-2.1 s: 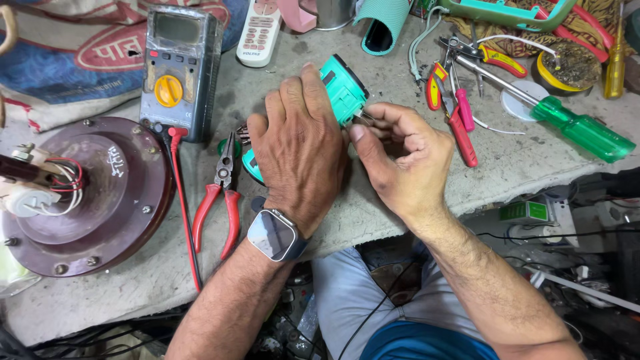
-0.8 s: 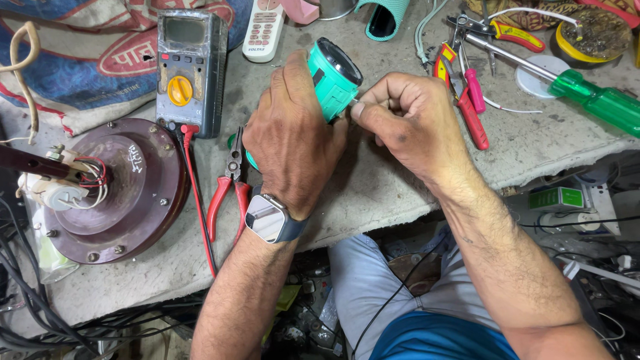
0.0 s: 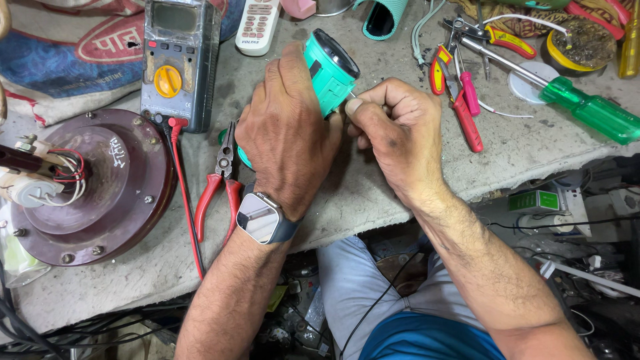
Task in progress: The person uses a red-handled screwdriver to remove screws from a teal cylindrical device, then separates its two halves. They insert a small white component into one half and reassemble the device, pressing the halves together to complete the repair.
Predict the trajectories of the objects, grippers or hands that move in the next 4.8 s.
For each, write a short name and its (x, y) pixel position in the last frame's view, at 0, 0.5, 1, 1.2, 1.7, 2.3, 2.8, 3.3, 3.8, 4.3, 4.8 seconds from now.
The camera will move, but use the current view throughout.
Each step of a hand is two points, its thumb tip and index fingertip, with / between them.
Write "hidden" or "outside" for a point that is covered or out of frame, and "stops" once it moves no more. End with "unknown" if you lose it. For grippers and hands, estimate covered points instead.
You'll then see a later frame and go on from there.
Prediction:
teal cylindrical speaker: (322, 85) (323, 84) (324, 85) (323, 85) (322, 85) (324, 86) (288, 70) (275, 67) (287, 82) (282, 87) (293, 71)
red-handled blade tool: (462, 110) (462, 110) (462, 110) (462, 110) (462, 110) (462, 110) (462, 110) (462, 110) (462, 110) (489, 122) (519, 115)
small silver metal connector: (352, 95) (352, 97) (354, 95) (354, 95) (353, 93) (359, 98) (418, 100) (418, 105) (417, 109) (417, 114) hidden
left hand: (329, 113)/(294, 44) (336, 113)/(296, 43) (335, 113)/(298, 46) (331, 111)/(296, 47) (324, 110)/(293, 49) (336, 106)/(298, 50) (340, 68)/(268, 23) (337, 62)/(211, 15) (336, 91)/(246, 21) (313, 97)/(229, 28) (327, 71)/(259, 11)
right hand: (355, 104)/(353, 113) (354, 105)/(352, 114) (355, 103)/(354, 113) (354, 102)/(354, 113) (352, 100)/(351, 112) (363, 105)/(361, 112) (421, 110)/(428, 104) (411, 113)/(418, 99) (506, 81)/(500, 78) (462, 132)/(492, 123) (490, 123)/(475, 75)

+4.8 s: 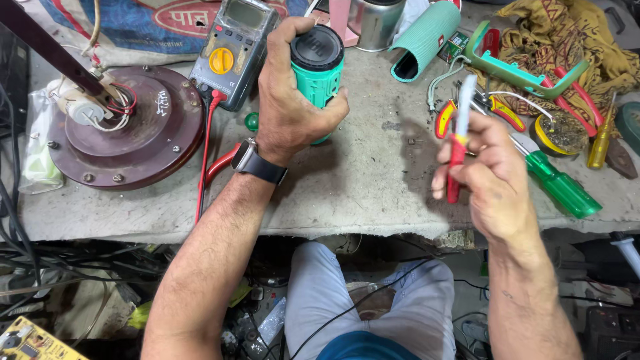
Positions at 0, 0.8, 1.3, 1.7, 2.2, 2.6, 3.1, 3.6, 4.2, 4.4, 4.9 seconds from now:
teal cylindrical speaker: (317, 80) (317, 89) (317, 90) (314, 90) (313, 93) (313, 96) (316, 95) (314, 93) stops
red-handled blade tool: (460, 140) (372, 159) (381, 156) (383, 149) (392, 143) (394, 142) (387, 150) (369, 158) (376, 158) (380, 154) (385, 148)
left hand: (342, 89)/(305, 29) (341, 90)/(302, 36) (351, 97)/(301, 39) (352, 92)/(298, 41) (350, 97)/(298, 44) (348, 100)/(298, 47) (357, 98)/(301, 48) (342, 95)/(302, 46) (337, 100)/(297, 48) stops
right hand: (456, 163)/(453, 125) (368, 130)/(347, 126) (360, 109)/(339, 123) (358, 106)/(337, 123) (360, 107)/(341, 122) (358, 106)/(347, 123) (360, 106)/(343, 123) (349, 108)/(341, 134) (363, 115)/(341, 119) (362, 113)/(341, 119) (362, 108)/(341, 118)

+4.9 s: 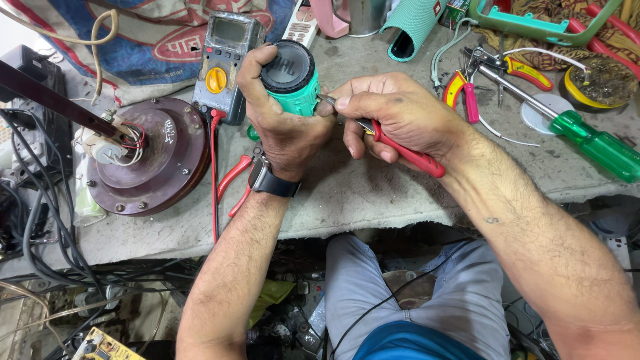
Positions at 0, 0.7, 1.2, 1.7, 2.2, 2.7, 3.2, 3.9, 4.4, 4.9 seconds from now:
red-handled blade tool: (381, 135) (383, 134) (395, 118) (396, 117) (382, 130) (371, 146) (384, 136) (365, 145) (302, 110) (296, 110)
left hand: (326, 94)/(271, 50) (324, 96)/(270, 54) (329, 97)/(270, 59) (325, 95)/(273, 62) (321, 92)/(269, 63) (324, 93)/(272, 64) (318, 91)/(269, 46) (323, 92)/(273, 44) (326, 91)/(271, 48) (321, 93)/(268, 47)
right hand: (344, 99)/(327, 113) (342, 100)/(330, 116) (343, 99)/(335, 111) (344, 95)/(344, 107) (339, 99)/(325, 108) (330, 109)/(326, 106) (365, 107)/(362, 95) (331, 116)/(332, 131) (325, 110)/(341, 131) (324, 105)/(340, 111)

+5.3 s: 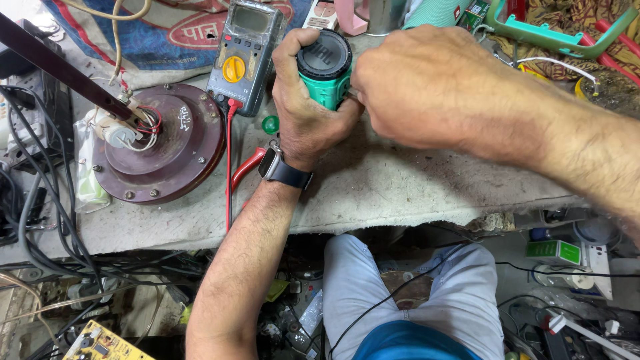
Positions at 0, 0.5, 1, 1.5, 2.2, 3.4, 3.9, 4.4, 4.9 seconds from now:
teal cylindrical speaker: (325, 82) (325, 82) (323, 83) (323, 84) (319, 88) (337, 82) (334, 79) (340, 76) (337, 72)
red-handled blade tool: (351, 96) (352, 93) (410, 116) (407, 135) hidden (533, 136) stops
small silver metal connector: hidden hidden hidden hidden (439, 127) (383, 66) (362, 61) (370, 67) (376, 65)
left hand: (356, 84)/(309, 31) (358, 84)/(310, 37) (359, 80)/(309, 34) (345, 86)/(307, 40) (340, 83)/(306, 13) (362, 80)/(312, 11) (366, 76)/(303, 8) (368, 81)/(303, 20) (355, 77)/(302, 18)
right hand: (378, 105)/(387, 101) (356, 100)/(373, 111) (359, 101)/(365, 120) (376, 100)/(369, 124) (506, 116)/(523, 106) (389, 71)/(390, 53) (369, 65)/(385, 51) (377, 69)/(422, 56) (384, 68)/(428, 54)

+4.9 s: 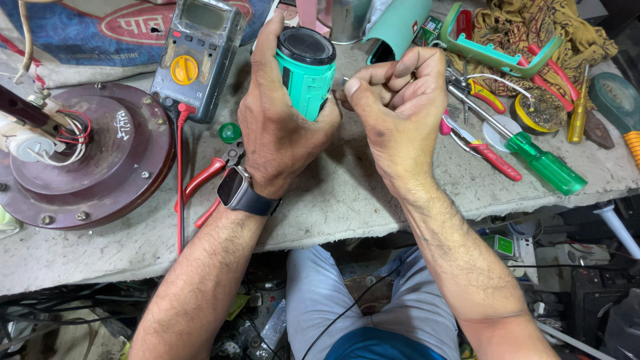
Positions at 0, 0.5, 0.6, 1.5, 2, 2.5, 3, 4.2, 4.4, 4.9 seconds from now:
teal cylindrical speaker: (306, 84) (310, 84) (309, 83) (310, 86) (307, 85) (308, 84) (303, 101) (315, 95) stops
red-handled blade tool: (480, 148) (480, 148) (480, 148) (480, 148) (480, 148) (480, 148) (480, 148) (350, 107) (342, 104) (340, 101)
small silver metal connector: (346, 79) (338, 79) (338, 79) (339, 80) (337, 77) (339, 77) (397, 138) hidden hidden hidden
left hand: (324, 89)/(269, 24) (328, 90)/(273, 22) (328, 90)/(270, 22) (331, 92)/(272, 26) (331, 88)/(270, 24) (328, 89)/(273, 24) (312, 115)/(285, 44) (341, 100)/(301, 45) stops
right hand: (355, 83)/(398, 71) (348, 80)/(391, 69) (346, 79)/(392, 67) (349, 81)/(392, 76) (349, 81)/(392, 74) (351, 81)/(394, 71) (415, 133)/(415, 126) (375, 111)/(373, 120) (367, 109)/(360, 119) (360, 106)/(353, 113)

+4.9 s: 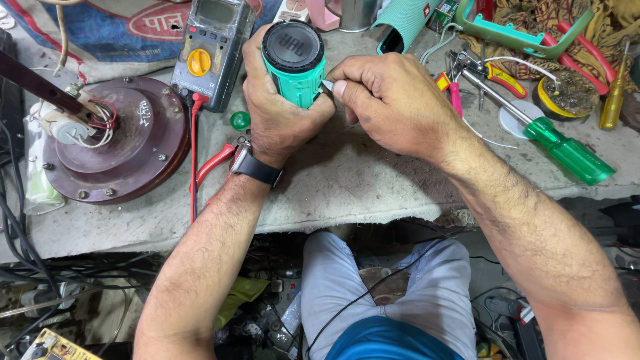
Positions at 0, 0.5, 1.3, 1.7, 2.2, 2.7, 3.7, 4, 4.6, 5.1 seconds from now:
red-handled blade tool: (329, 86) (327, 82) (324, 85) (318, 85) (364, 116) (343, 87) (368, 141) (369, 140) (368, 140) (389, 122)
right hand: (337, 87)/(334, 95) (336, 80)/(335, 88) (331, 86)/(349, 104) (324, 86)/(340, 112) (328, 85)/(321, 101) (352, 94)/(333, 79) (335, 91)/(325, 105) (332, 89)/(321, 102) (333, 90)/(320, 100) (336, 88)/(330, 100)

